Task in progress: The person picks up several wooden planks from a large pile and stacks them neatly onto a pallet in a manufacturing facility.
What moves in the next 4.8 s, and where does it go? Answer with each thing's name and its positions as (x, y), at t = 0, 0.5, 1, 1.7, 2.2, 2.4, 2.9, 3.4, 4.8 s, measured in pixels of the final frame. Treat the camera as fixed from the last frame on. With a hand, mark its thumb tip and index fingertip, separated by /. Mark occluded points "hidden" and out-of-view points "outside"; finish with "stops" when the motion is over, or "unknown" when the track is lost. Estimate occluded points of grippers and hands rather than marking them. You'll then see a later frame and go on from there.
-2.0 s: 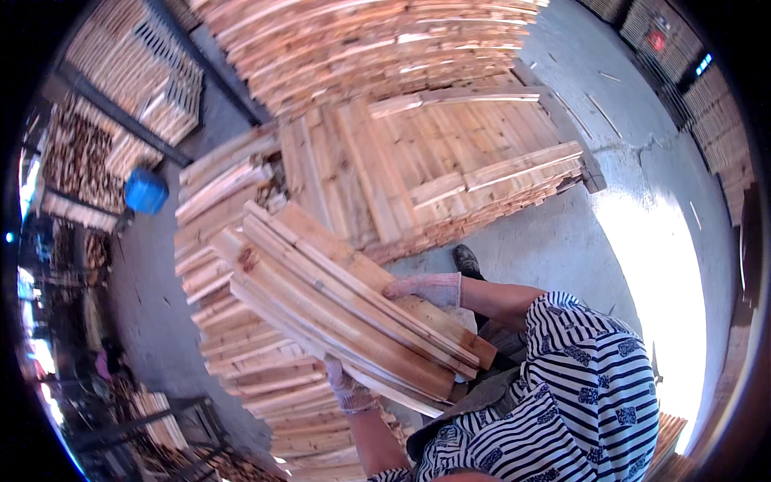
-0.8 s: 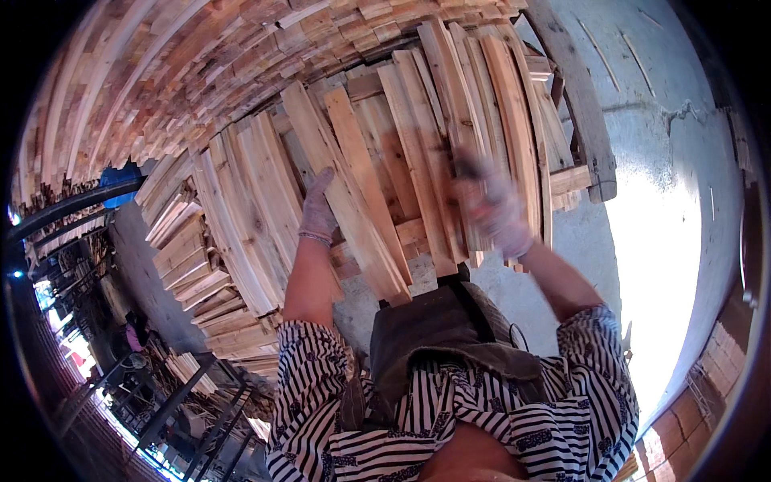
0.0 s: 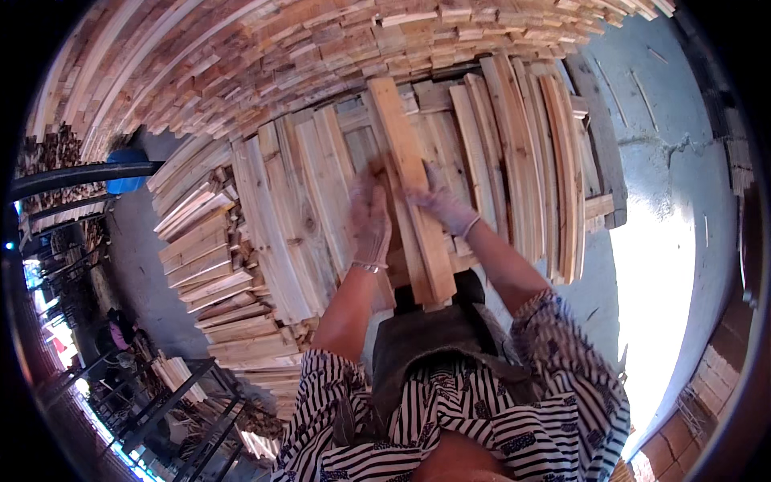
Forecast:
orange-toned wooden plank: (412, 189) (371, 204) (394, 194) (505, 160) (527, 163) (522, 156) (487, 177) (435, 181) hidden
pale wooden plank: (398, 205) (351, 211) (389, 193) (389, 193) hidden hidden hidden hidden hidden
narrow wooden plank: hidden hidden hidden (474, 170) (495, 175) (456, 184) (417, 183) (397, 197) hidden
left hand: (369, 190)/(356, 174) (369, 225)/(346, 201) (366, 218)/(336, 197) (475, 177)/(465, 167) (506, 173)/(497, 169) (477, 182)/(445, 177) (443, 201)/(405, 170) (409, 212)/(378, 182) (536, 169)/(505, 170)
right hand: (404, 192)/(420, 169) (366, 211)/(391, 183) (387, 204)/(403, 179) (496, 179)/(515, 150) (516, 188)/(533, 156) (511, 183)/(533, 147) (488, 185)/(497, 164) (428, 191)/(443, 168) (565, 181)/(582, 161)

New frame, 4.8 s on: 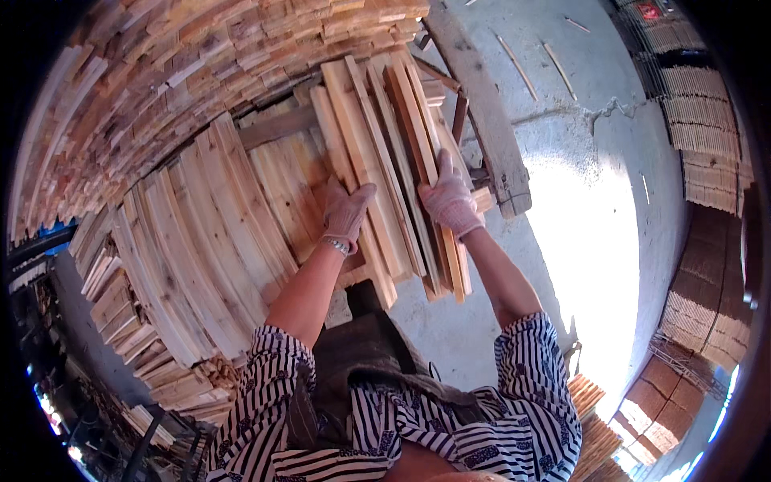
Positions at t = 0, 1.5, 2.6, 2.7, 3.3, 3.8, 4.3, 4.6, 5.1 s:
bundle of wooden planks: (392, 178) (380, 160) (409, 179) (415, 178) (437, 155) (389, 179) (340, 187) (399, 151) hidden
left hand: (382, 182)/(354, 185) (313, 194)/(269, 184) (365, 181)/(329, 169) (364, 176)/(330, 169) (379, 158)/(351, 151) (338, 194)/(310, 180) (289, 242)/(250, 225) (290, 240)/(251, 224) (305, 252)/(277, 236)
right hand: (428, 185)/(453, 154) (325, 183)/(338, 168) (402, 181)/(434, 146) (413, 177)/(440, 144) (437, 144)/(446, 141) (393, 185)/(405, 162) (329, 209)/(357, 158) (379, 162)/(402, 127) (371, 155)/(386, 137)

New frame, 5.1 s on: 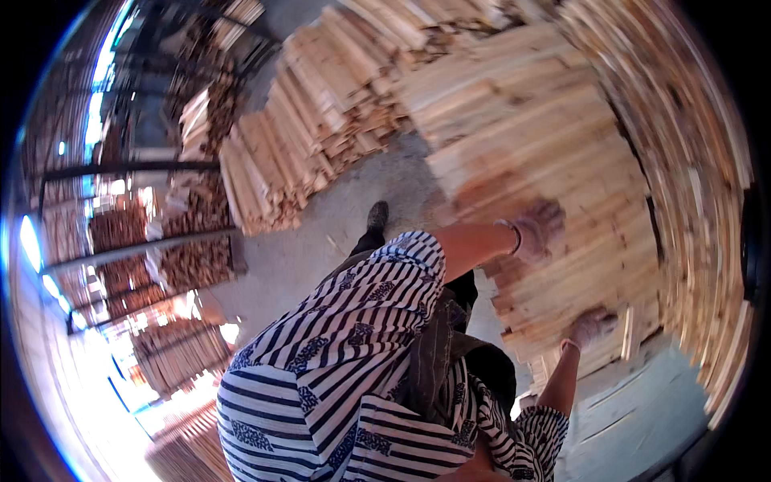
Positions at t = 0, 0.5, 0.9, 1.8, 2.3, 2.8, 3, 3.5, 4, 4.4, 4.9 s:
bundle of knotty wooden planks: hidden (304, 150) (304, 150) (302, 150) (314, 215) (313, 220) (318, 184) (473, 107) (580, 160) (598, 169) (622, 175)
left hand: (545, 256)/(558, 227) (320, 233)/(322, 231) (274, 219)/(287, 219) (277, 176)/(281, 182) (275, 217)/(289, 215) (273, 216)/(283, 212) (283, 211)/(284, 198) (401, 179)/(414, 137) (525, 186)/(550, 168) (564, 202)/(576, 190) (586, 228)/(604, 206)
right hand: (604, 307)/(612, 315) (391, 237)/(401, 226) (271, 168)/(289, 155) (264, 161)/(277, 159) (287, 212)/(306, 216) (280, 202)/(294, 197) (287, 182)/(301, 164) (442, 202)/(504, 150) (533, 202)/(601, 204) (567, 217)/(606, 208) (594, 248)/(641, 238)

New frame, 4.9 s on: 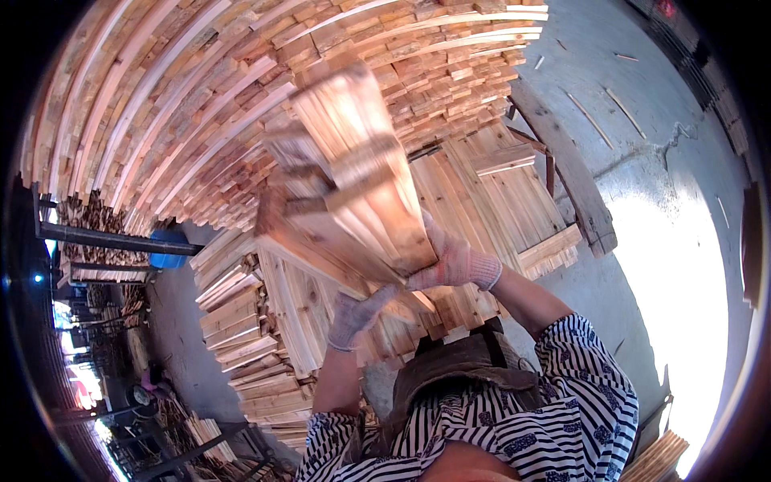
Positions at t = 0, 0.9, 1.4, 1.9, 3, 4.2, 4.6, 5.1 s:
bundle of knotty wooden planks: (355, 211) (449, 244) (452, 248) (463, 236) (485, 221) stops
thin wooden strip: hidden hidden hidden (435, 297) (420, 277) (432, 256) (430, 254) (443, 247)
left hand: (393, 285)/(376, 255) (402, 259)/(414, 254) (442, 243)/(414, 236) (441, 245)/(407, 235) (440, 252)/(401, 244) (457, 254)/(414, 228) (455, 256)/(411, 230) (455, 246)/(430, 227)
right hand: (407, 283)/(403, 203) (484, 241)/(487, 215) (465, 242)/(480, 212) (492, 215)/(509, 188) (504, 154)/(502, 157) (525, 199)/(534, 181) (546, 188)/(549, 167) (533, 191)/(543, 174)

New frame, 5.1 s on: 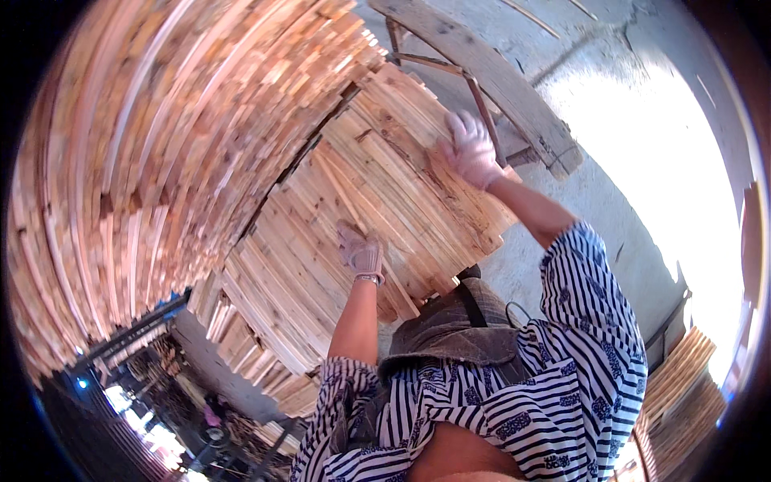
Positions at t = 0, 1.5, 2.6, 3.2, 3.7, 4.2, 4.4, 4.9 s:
thin wooden strip: (365, 235) (328, 371) (346, 337) (364, 413) hidden hidden hidden hidden
wooden spacer planks: hidden hidden hidden (318, 395) (325, 396) (333, 418) (324, 429) (231, 428)
wooden spacer planks: hidden hidden hidden (303, 389) (308, 407) (319, 429) (306, 422) (242, 413)
left hand: (376, 230)/(345, 220) (366, 367)/(362, 357) (349, 335)/(359, 321) (354, 414)/(358, 408) (316, 386)/(331, 393) (331, 410)/(336, 406) (333, 423)/(335, 414) (275, 416)/(267, 406)
right hand: (438, 145)/(447, 118) (369, 380)/(360, 370) (337, 359)/(325, 347) (333, 382)/(309, 378) (322, 398)/(315, 383) (347, 422)/(352, 419) (338, 414)/(338, 402) (302, 409)/(281, 384)

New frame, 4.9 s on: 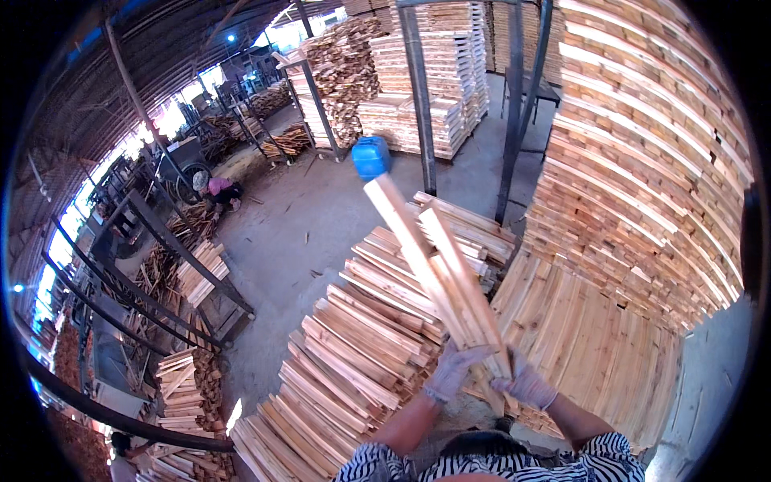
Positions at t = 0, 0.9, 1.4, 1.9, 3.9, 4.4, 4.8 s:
wooden spacer planks: (422, 265) (598, 278) (557, 289) (559, 288) (566, 274) stops
wooden spacer planks: (470, 295) (635, 321) (632, 373) (640, 332) (646, 336) stops
small bunch of narrow planks: hidden hidden hidden hidden (350, 345) (376, 375) (370, 340)
left hand: (488, 351)/(490, 335) (588, 297)/(587, 273) (572, 300)/(570, 295) (570, 297)/(568, 290) (356, 367)/(365, 371) (394, 399)/(402, 394) (400, 383)/(407, 371)
right hand: (491, 384)/(502, 347) (635, 355)/(642, 336) (630, 393)/(635, 370) (641, 345)/(640, 332) (362, 373)/(380, 368) (410, 424)/(417, 417) (434, 418)/(446, 376)

